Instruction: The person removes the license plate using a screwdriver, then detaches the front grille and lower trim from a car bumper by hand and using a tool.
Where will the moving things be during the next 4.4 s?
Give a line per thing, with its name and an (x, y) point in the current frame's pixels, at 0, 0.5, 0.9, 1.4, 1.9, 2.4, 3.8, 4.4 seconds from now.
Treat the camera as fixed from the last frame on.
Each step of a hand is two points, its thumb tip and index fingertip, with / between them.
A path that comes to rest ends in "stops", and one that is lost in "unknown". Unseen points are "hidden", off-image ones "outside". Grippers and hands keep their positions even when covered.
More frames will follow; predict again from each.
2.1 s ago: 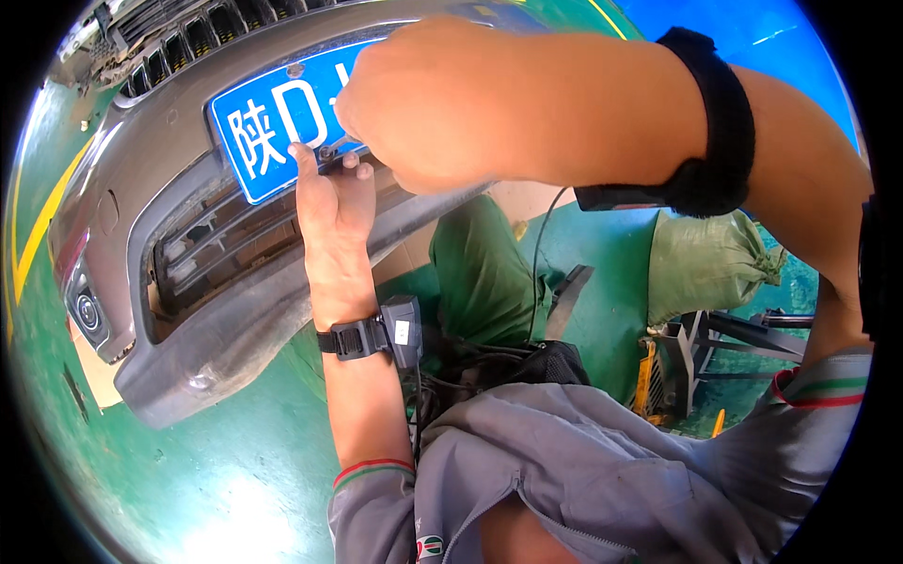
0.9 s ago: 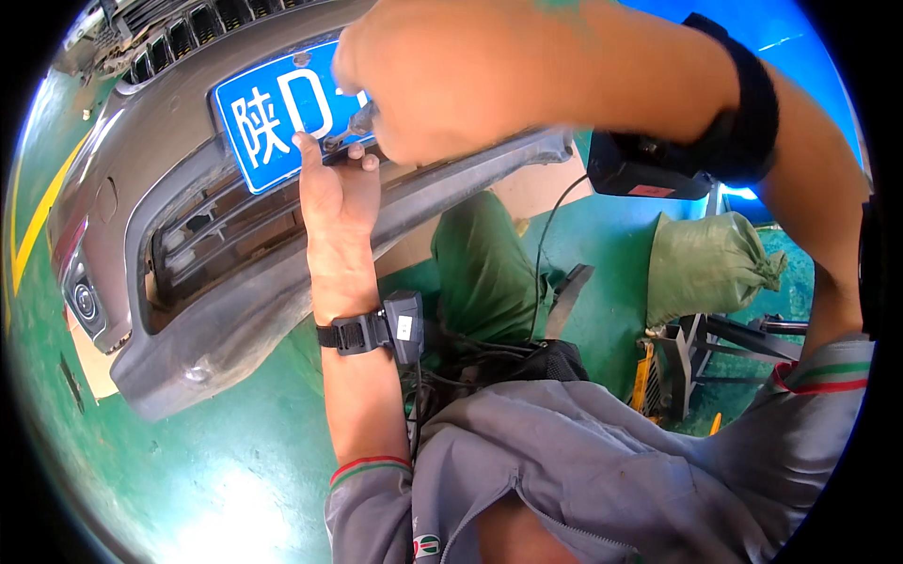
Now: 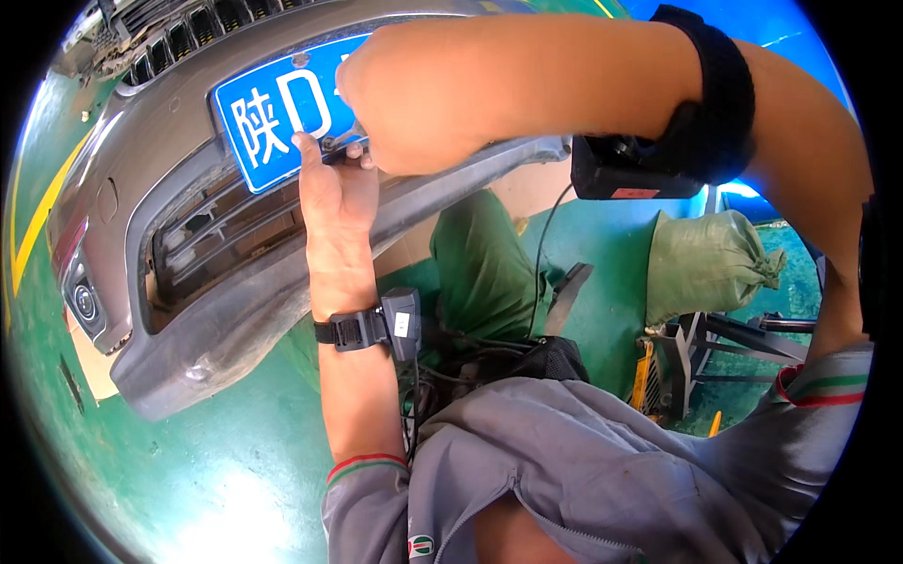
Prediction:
black-handled screwdriver: (356, 131) (364, 132) (377, 126) (359, 133) (358, 129) (361, 132) hidden hidden
right hand: (402, 121)/(404, 115) (438, 134)/(419, 126) (457, 134)/(437, 124) (425, 138)/(409, 117) (438, 124)/(428, 118) (410, 145)/(423, 128) (418, 171)/(410, 158) (440, 174)/(421, 160)

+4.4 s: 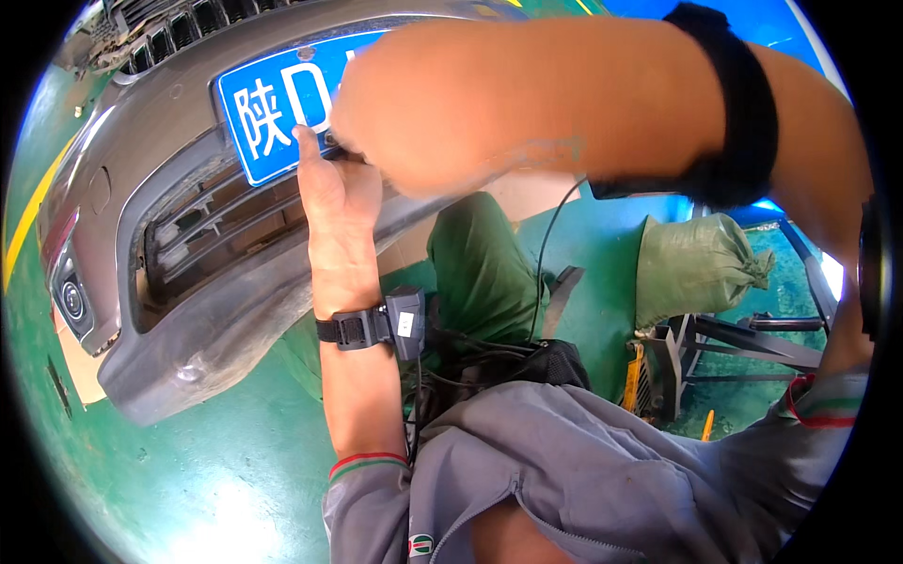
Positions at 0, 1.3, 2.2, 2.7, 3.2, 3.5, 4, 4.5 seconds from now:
black-handled screwdriver: hidden (380, 111) (424, 136) (409, 116) (399, 110) (390, 105) hidden hidden
left hand: (294, 124)/(328, 100) (293, 129)/(320, 113) (292, 131)/(321, 114) (295, 130)/(325, 113) (337, 104)/(326, 78) (298, 124)/(325, 114) (289, 127)/(324, 97) (297, 127)/(329, 95)
right hand: (443, 169)/(423, 155) (430, 113)/(427, 94) (440, 149)/(454, 157) (478, 127)/(439, 123) (442, 114)/(412, 111) (439, 114)/(412, 117) (422, 108)/(428, 99) (433, 135)/(432, 125)

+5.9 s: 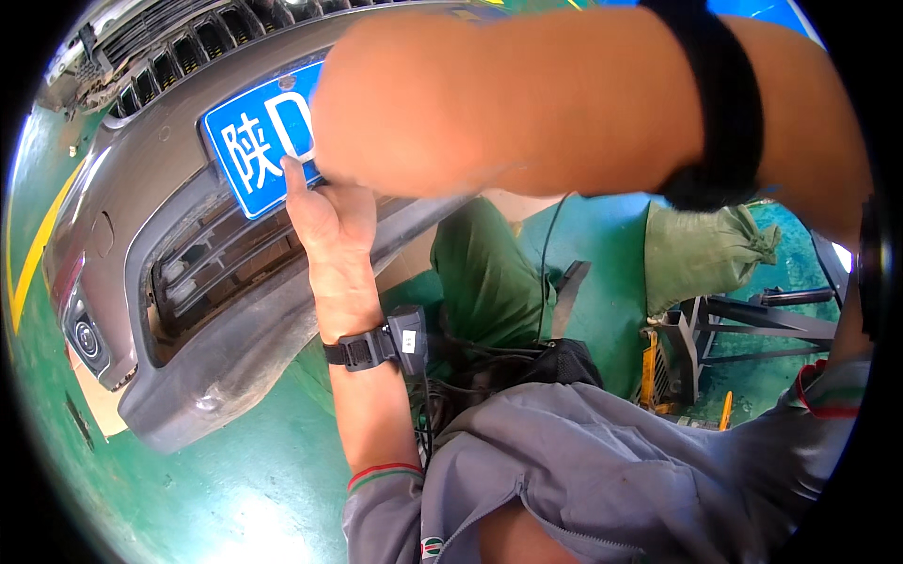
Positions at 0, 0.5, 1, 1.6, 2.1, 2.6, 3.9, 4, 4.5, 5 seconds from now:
black-handled screwdriver: hidden hidden (346, 131) hidden hidden (387, 82) (331, 127) (328, 130) hidden hidden
small metal screw: (329, 159) (329, 159) (329, 159) hidden hidden hidden (293, 170) (316, 119) (505, 116) (523, 145)
left hand: (287, 146)/(319, 114) (293, 144)/(317, 124) (287, 150)/(316, 129) (286, 146)/(320, 117) (284, 157)/(320, 127) (280, 160)/(312, 137) (274, 168)/(316, 132) (276, 164)/(314, 134) (277, 164)/(301, 163) (280, 150)/(305, 162)
right hand: (408, 170)/(399, 152) (388, 130)/(384, 123) (403, 140)/(367, 106) (378, 136)/(373, 110) (379, 126)/(358, 84) (396, 91)/(388, 62) (326, 155)/(315, 148) (341, 118)/(333, 109) (523, 105)/(502, 123) (552, 139)/(539, 154)

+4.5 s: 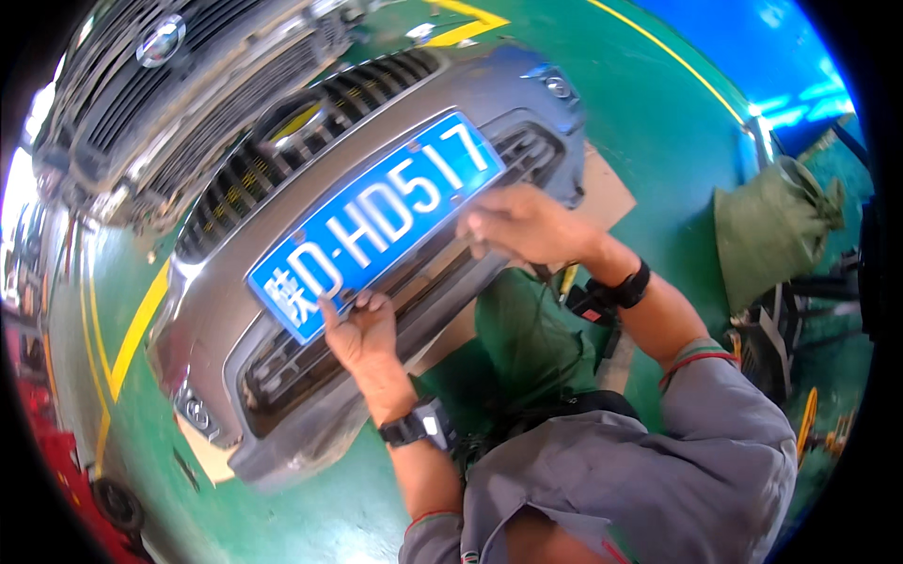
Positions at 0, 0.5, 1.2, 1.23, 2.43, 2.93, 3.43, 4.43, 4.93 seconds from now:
black-handled screwdriver: hidden hidden hidden hidden (577, 172) (495, 169) (480, 177) (456, 197) hidden
small metal screw: (463, 226) (511, 224) hidden hidden hidden hidden hidden hidden hidden
left hand: (307, 305)/(326, 298) (307, 292)/(330, 294) (304, 298)/(325, 297) (305, 298)/(326, 295) (404, 221)/(427, 208) (405, 219)/(425, 207) (405, 219)/(424, 207) (407, 214)/(434, 209) (410, 214)/(432, 210)
right hand: (462, 224)/(457, 240) (525, 219)/(521, 234) (576, 324)/(582, 328) (577, 324)/(582, 330) (633, 112)/(614, 106) (496, 110)/(491, 109) (473, 127)/(464, 128) (481, 191)/(487, 176) (469, 199)/(483, 186)

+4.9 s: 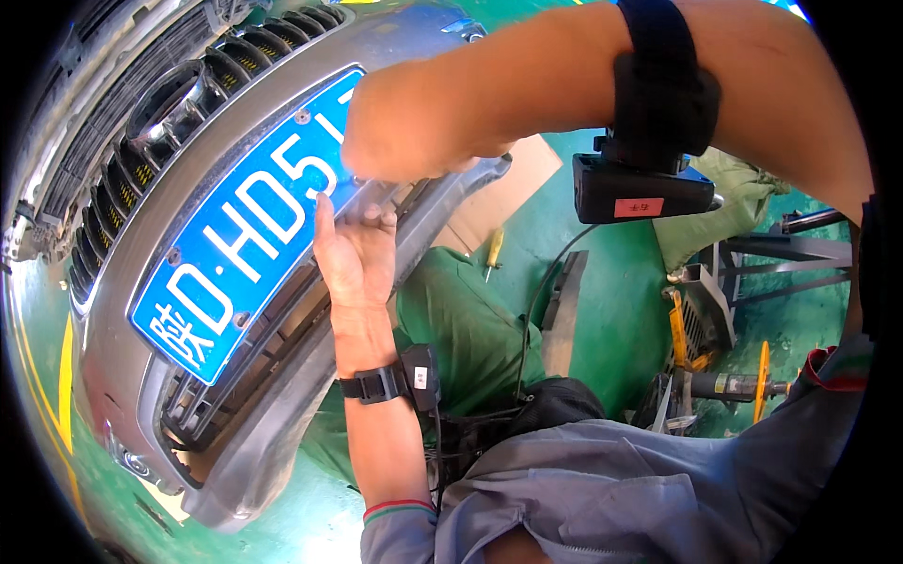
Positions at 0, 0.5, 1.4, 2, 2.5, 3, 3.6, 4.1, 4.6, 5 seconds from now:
black-handled screwdriver: hidden hidden (394, 159) (400, 153) (385, 165) (387, 168) (391, 144) (402, 146) stops
right hand: (395, 171)/(413, 153) (409, 177)/(394, 167) (431, 176)/(441, 163) (450, 171)/(454, 161) (457, 172)/(455, 150) (455, 172)/(446, 154) (434, 137)/(412, 121) (436, 145)/(417, 127) (448, 157)/(444, 131) (431, 163)/(453, 157)

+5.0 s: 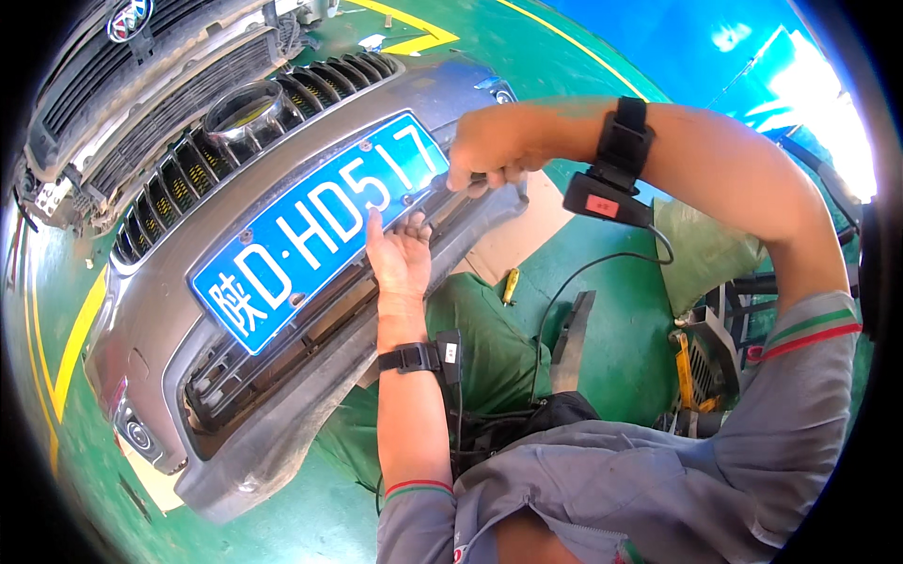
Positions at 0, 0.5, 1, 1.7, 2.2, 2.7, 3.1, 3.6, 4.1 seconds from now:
black-handled screwdriver: (449, 180) (444, 171) (433, 182) (436, 184) (435, 182) (435, 189) (431, 189) (440, 175) (437, 165)
left hand: (372, 206)/(395, 201) (368, 205)/(388, 194) (380, 205)/(396, 205) (394, 209)/(403, 205) (388, 211)/(407, 205) (395, 217)/(403, 208) stops
right hand: (465, 191)/(481, 189) (485, 174)/(472, 163) (452, 172)/(459, 166) (445, 177)/(464, 166) (435, 173)/(460, 177) (471, 184)/(470, 171) (465, 193)/(462, 171) (459, 170)/(453, 153) (452, 156)/(459, 137)

